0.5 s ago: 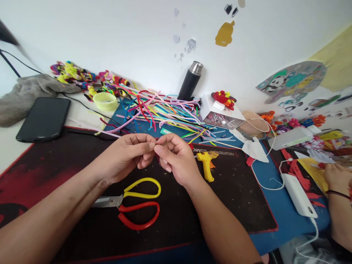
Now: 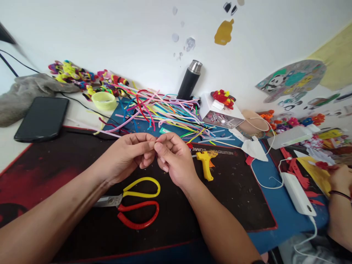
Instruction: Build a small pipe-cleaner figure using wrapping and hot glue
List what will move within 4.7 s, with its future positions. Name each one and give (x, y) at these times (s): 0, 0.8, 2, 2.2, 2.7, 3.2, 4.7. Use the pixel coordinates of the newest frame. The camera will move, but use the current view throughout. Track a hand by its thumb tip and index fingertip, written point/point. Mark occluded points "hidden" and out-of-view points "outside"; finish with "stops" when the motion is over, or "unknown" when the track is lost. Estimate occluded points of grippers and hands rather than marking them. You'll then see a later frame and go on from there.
left hand: (165, 147)/(153, 152) (162, 138)/(148, 145) (163, 140)/(158, 135) (160, 142)/(159, 140) (157, 141)/(154, 143) (160, 141)/(152, 147) (165, 146)/(155, 150)
right hand: (154, 142)/(158, 144) (162, 135)/(164, 139) (162, 137)/(164, 143) (159, 139)/(162, 145) (160, 138)/(162, 143) (155, 141)/(159, 145) (156, 139)/(160, 146)

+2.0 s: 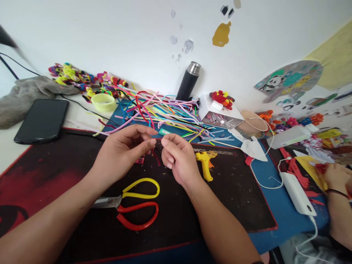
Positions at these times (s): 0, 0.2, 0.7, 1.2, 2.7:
left hand: (162, 141)/(157, 136) (160, 143)/(158, 141) (156, 142)/(153, 144) (159, 142)/(152, 148) (164, 146)/(154, 151)
right hand: (161, 138)/(163, 144) (158, 140)/(161, 146) (159, 139)/(161, 144) (154, 142)/(158, 146) (155, 140)/(159, 147)

